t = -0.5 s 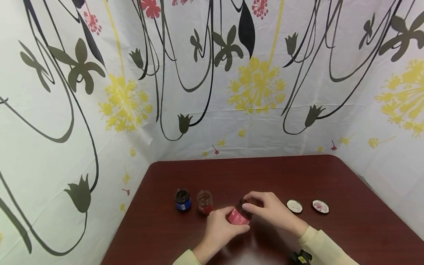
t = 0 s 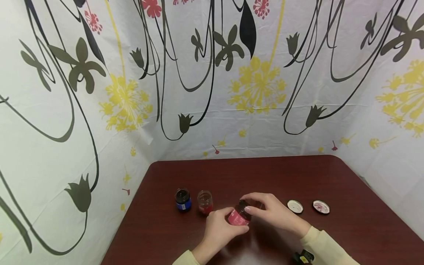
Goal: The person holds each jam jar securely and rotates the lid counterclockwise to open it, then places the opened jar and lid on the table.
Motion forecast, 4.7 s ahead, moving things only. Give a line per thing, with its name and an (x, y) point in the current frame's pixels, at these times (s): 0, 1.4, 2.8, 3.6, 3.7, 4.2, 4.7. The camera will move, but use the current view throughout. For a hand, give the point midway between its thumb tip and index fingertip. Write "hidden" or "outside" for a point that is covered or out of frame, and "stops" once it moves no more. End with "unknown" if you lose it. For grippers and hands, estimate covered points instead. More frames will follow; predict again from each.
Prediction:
glass jam jar with pink label: (239, 215) (238, 218) (234, 224) (229, 226) (229, 227) (224, 227) (215, 225)
black jar lid with white inside: (246, 208) (245, 210) (242, 217) (239, 218) (240, 218) (245, 221) (251, 223)
left hand: (248, 220) (247, 223) (244, 227) (238, 232) (237, 232) (232, 230) (224, 227)
right hand: (247, 204) (246, 203) (243, 214) (242, 218) (242, 219) (247, 222) (254, 223)

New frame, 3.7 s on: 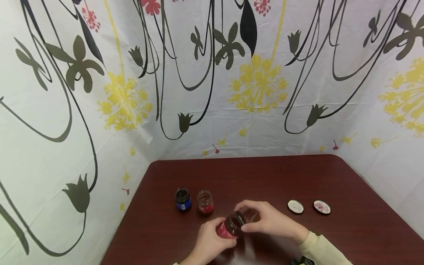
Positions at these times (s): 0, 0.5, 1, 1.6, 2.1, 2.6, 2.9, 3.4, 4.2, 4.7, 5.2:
glass jam jar with pink label: (229, 227) (224, 228) (215, 226) (208, 222) (200, 219) (197, 216) (194, 215) (193, 215) stops
black jar lid with white inside: (240, 219) (245, 221) (251, 223) (261, 225) (267, 226) (273, 225) (277, 223) (283, 221) stops
left hand: (237, 233) (232, 231) (224, 228) (215, 224) (209, 221) (205, 218) (203, 216) (201, 216) stops
right hand: (243, 219) (247, 223) (254, 224) (267, 225) (275, 229) (282, 229) (284, 227) (284, 220) (287, 220) stops

